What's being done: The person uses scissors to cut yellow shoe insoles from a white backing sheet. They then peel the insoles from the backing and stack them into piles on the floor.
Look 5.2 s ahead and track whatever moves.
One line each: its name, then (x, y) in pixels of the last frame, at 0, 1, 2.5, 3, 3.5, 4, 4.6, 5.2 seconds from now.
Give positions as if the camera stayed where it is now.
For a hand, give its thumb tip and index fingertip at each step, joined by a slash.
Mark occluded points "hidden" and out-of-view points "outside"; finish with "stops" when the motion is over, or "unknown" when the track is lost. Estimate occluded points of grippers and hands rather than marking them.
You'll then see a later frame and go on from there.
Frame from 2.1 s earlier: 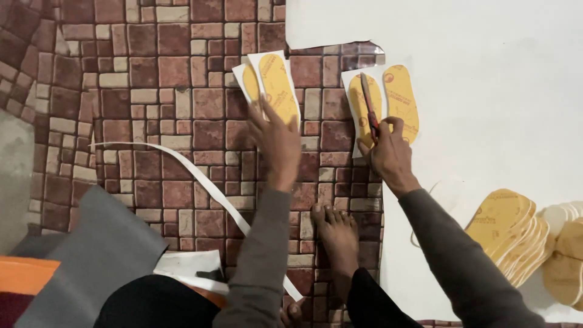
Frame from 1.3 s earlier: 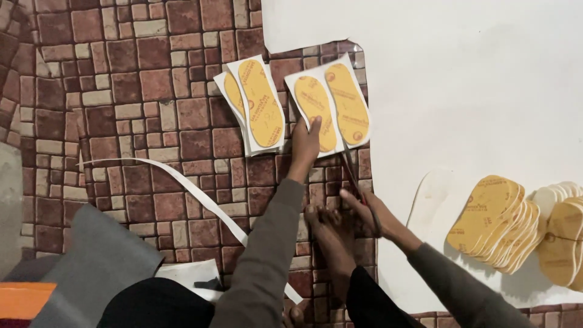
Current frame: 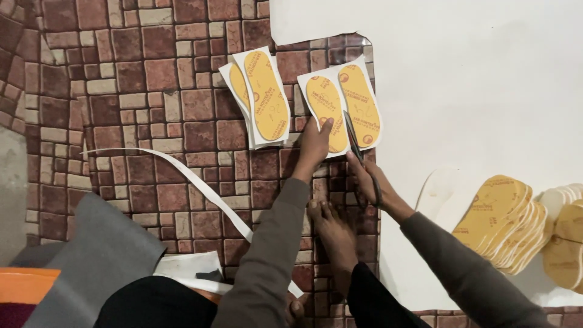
red-handled scissors: (357, 153) (359, 133) (387, 120) (383, 107) stops
yellow insole on white backing: (325, 111) (325, 112) (366, 110) (328, 100) (271, 93) (257, 105) (158, 130) (141, 185)
yellow insole on white backing: (360, 105) (359, 101) (345, 92) (299, 89) (236, 87) (216, 101) hidden hidden
pile of insoles on white backing: (261, 98) (261, 98) (261, 98) (261, 98) (260, 106) (248, 112) (162, 131) (146, 187)
left hand: (334, 118)/(329, 118) (332, 118)/(331, 122) (372, 133)/(343, 116) (329, 110)/(304, 100) (270, 100)/(234, 98) (262, 119)/(252, 108) (155, 150)/(147, 140) (138, 187)/(105, 189)
right hand: (338, 139)/(345, 167) (349, 130)/(356, 155) (372, 132)/(379, 130) (384, 132)/(390, 106) (251, 96)/(268, 88) (230, 120)/(235, 101) (150, 149)/(159, 107) (155, 182)/(160, 159)

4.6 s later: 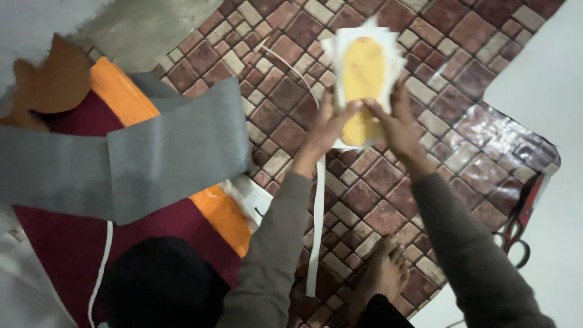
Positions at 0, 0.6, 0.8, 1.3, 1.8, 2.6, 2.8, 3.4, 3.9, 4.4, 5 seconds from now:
yellow insole on white backing: (363, 87) (286, 109) (281, 119) stops
pile of insoles on white backing: (363, 89) (283, 112) (280, 122) stops
loose stack of yellow insoles: outside outside outside outside outside outside outside outside outside outside (491, 281)
left hand: (367, 104)/(343, 85) (297, 111)/(278, 92) (391, 129)/(391, 115) (465, 234)/(486, 218) (452, 240)/(478, 219) outside outside outside outside outside (468, 289)/(460, 251)
right hand: (360, 99)/(387, 72) (303, 116)/(315, 103) (381, 130)/(389, 114) (481, 267)/(515, 256) (482, 269)/(512, 259) outside outside outside outside outside (489, 304)/(525, 301)

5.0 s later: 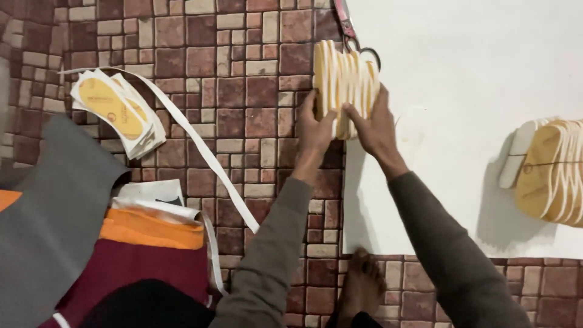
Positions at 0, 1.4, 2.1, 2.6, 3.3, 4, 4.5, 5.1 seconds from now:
loose stack of yellow insoles: (346, 88) (298, 91) stops
yellow and white insole: (410, 137) (408, 147) (391, 237) (386, 244) stops
left hand: (336, 110)/(315, 89) (378, 189)/(387, 162) (355, 246)/(351, 229) (357, 256)/(350, 241) (352, 256)/(348, 240) (350, 257)/(348, 240) (319, 165)/(309, 151) (280, 96)/(257, 89)
right hand: (341, 102)/(375, 79) (396, 190)/(418, 166) (435, 250)/(438, 235) (418, 266)/(424, 252) (416, 263)/(422, 251) (417, 264)/(424, 250) (389, 190)/(384, 173) (340, 144)/(343, 118)

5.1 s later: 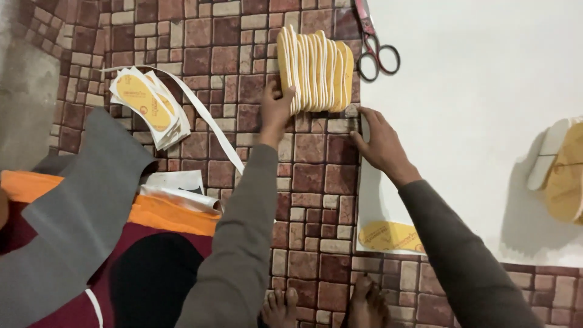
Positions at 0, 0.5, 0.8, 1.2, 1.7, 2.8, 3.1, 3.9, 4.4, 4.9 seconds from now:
yellow and white insole: (284, 64) (265, 67) (262, 90) (262, 95) stops
yellow and white insole: hidden hidden hidden (283, 64) (380, 116) (415, 208) (414, 205) (410, 206) stops
left hand: (298, 87)/(277, 82) (284, 90)/(262, 84) (269, 105)/(252, 96) (303, 95)/(279, 91) (361, 136)/(356, 124) (368, 202)/(365, 193) (368, 204)/(365, 194) (365, 210)/(357, 191) (364, 208)/(363, 197) (362, 208)/(363, 198)
right hand: (354, 132)/(358, 107) (357, 131)/(370, 108) (362, 143)/(369, 122) (360, 148)/(366, 126) (428, 117)/(417, 106) (439, 215)/(451, 205) (445, 215)/(466, 199) (442, 227)/(450, 210) (439, 226)/(447, 213) (438, 226)/(446, 214)

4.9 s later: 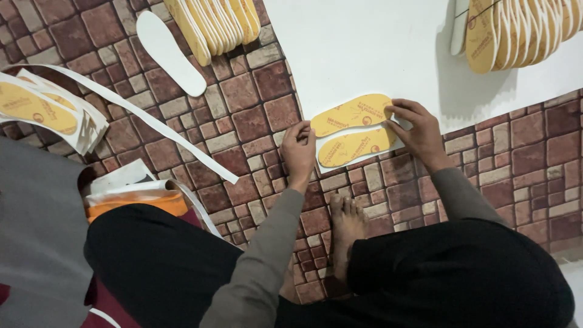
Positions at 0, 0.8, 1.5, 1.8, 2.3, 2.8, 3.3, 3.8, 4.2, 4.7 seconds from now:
yellow and white insole: (170, 54) (170, 54) (167, 57) (242, 87) (330, 88) (347, 84) (344, 84) stops
left hand: (311, 133)/(308, 123) (309, 131)/(302, 121) (196, 74)/(156, 73) (273, 96)/(257, 93) (302, 89)/(286, 80) (310, 97)/(301, 85) (309, 103)/(300, 86) (307, 104)/(295, 89) stops
right hand: (383, 122)/(386, 108) (390, 124)/(383, 111) (325, 108)/(317, 91) (260, 99)/(258, 78) (356, 82)/(361, 62) (380, 91)/(380, 66) (377, 90)/(374, 72) stops

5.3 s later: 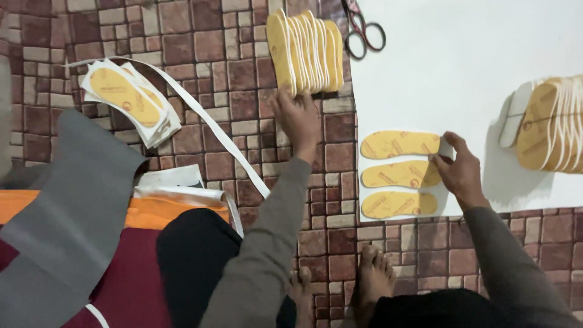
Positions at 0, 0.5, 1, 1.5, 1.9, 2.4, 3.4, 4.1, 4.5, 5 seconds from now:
yellow and white insole: (277, 50) (280, 50) (272, 60) (248, 83) (249, 96) stops
yellow and white insole: hidden hidden (290, 68) (276, 60) (291, 49) (414, 102) (413, 112) stops
left hand: (304, 90)/(293, 85) (300, 83)/(288, 77) (288, 91)/(279, 84) (267, 98)/(248, 102) (299, 88)/(277, 86) (378, 110)/(374, 103) (370, 120)/(368, 111) (371, 120)/(371, 110) (369, 121)/(369, 112) (367, 122)/(368, 113)
right hand: (432, 156)/(447, 134) (436, 158)/(449, 136) (344, 106)/(343, 80) (298, 103)/(295, 70) (302, 94)/(303, 79) (457, 100)/(474, 86) (443, 128)/(447, 113) stops

